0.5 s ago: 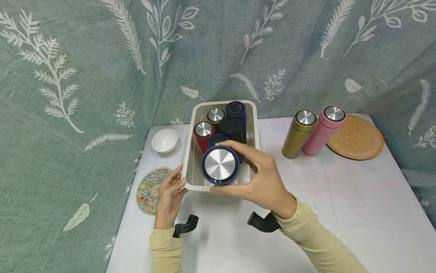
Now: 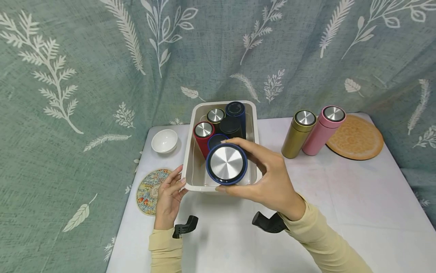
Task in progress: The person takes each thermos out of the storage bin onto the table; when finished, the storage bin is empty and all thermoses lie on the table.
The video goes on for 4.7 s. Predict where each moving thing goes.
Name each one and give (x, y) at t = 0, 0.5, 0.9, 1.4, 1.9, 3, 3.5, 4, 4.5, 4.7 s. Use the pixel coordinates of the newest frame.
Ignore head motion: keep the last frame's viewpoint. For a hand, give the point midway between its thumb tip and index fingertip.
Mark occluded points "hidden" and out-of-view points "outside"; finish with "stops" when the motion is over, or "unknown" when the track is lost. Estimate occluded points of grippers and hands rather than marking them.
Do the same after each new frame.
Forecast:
navy thermos with silver lid: (227, 164) (238, 157) (254, 148) (265, 144) (274, 142) (279, 146) (276, 153) (273, 149) (272, 146) (271, 145)
right hand: (214, 166) (226, 158) (242, 147) (255, 139) (269, 133) (271, 134) (268, 135) (267, 136) stops

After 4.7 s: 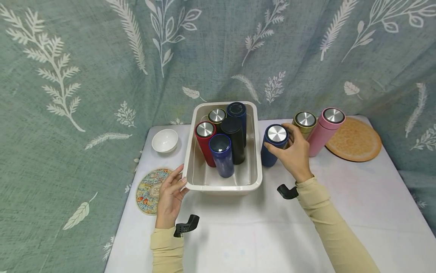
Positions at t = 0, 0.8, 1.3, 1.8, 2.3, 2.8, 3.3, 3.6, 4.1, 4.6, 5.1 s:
right hand: (266, 135) (265, 130) (264, 127) (266, 124) (253, 123) (225, 139) (218, 145) (215, 147) (212, 147) (212, 152) (213, 156)

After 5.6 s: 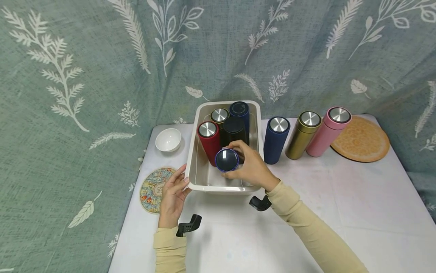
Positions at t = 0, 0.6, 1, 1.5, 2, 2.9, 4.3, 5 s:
glossy blue thermos with black lid: (228, 161) (231, 161) (237, 157) (249, 153) (268, 150) (316, 155) (336, 154) (336, 154)
right hand: (217, 162) (221, 161) (226, 155) (242, 150) (265, 145) (314, 138) (335, 140) (336, 140)

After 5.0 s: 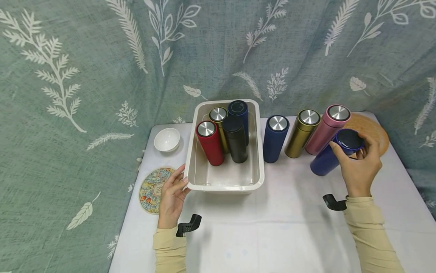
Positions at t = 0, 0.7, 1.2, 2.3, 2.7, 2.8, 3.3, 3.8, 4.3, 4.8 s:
right hand: (336, 138) (334, 138) (339, 133) (279, 119) (252, 120) (249, 120) (237, 121) (230, 125) (227, 126) (225, 128)

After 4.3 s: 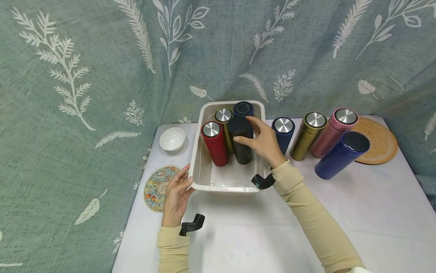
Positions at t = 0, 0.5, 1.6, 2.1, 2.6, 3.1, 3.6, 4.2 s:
black thermos: (240, 140) (240, 141) (241, 143) (242, 146) (242, 150) (248, 144) (264, 140) (302, 144)
right hand: (232, 127) (230, 129) (231, 131) (229, 137) (231, 138) (237, 134) (256, 131) (290, 127)

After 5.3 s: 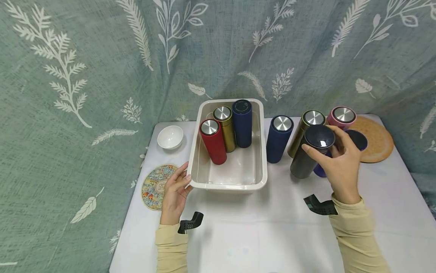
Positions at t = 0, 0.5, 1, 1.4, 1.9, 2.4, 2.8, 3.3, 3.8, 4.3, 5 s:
right hand: (305, 137) (302, 142) (305, 141) (309, 137) (284, 121) (242, 119) (240, 116) (236, 112) (236, 109) (234, 113) (232, 118)

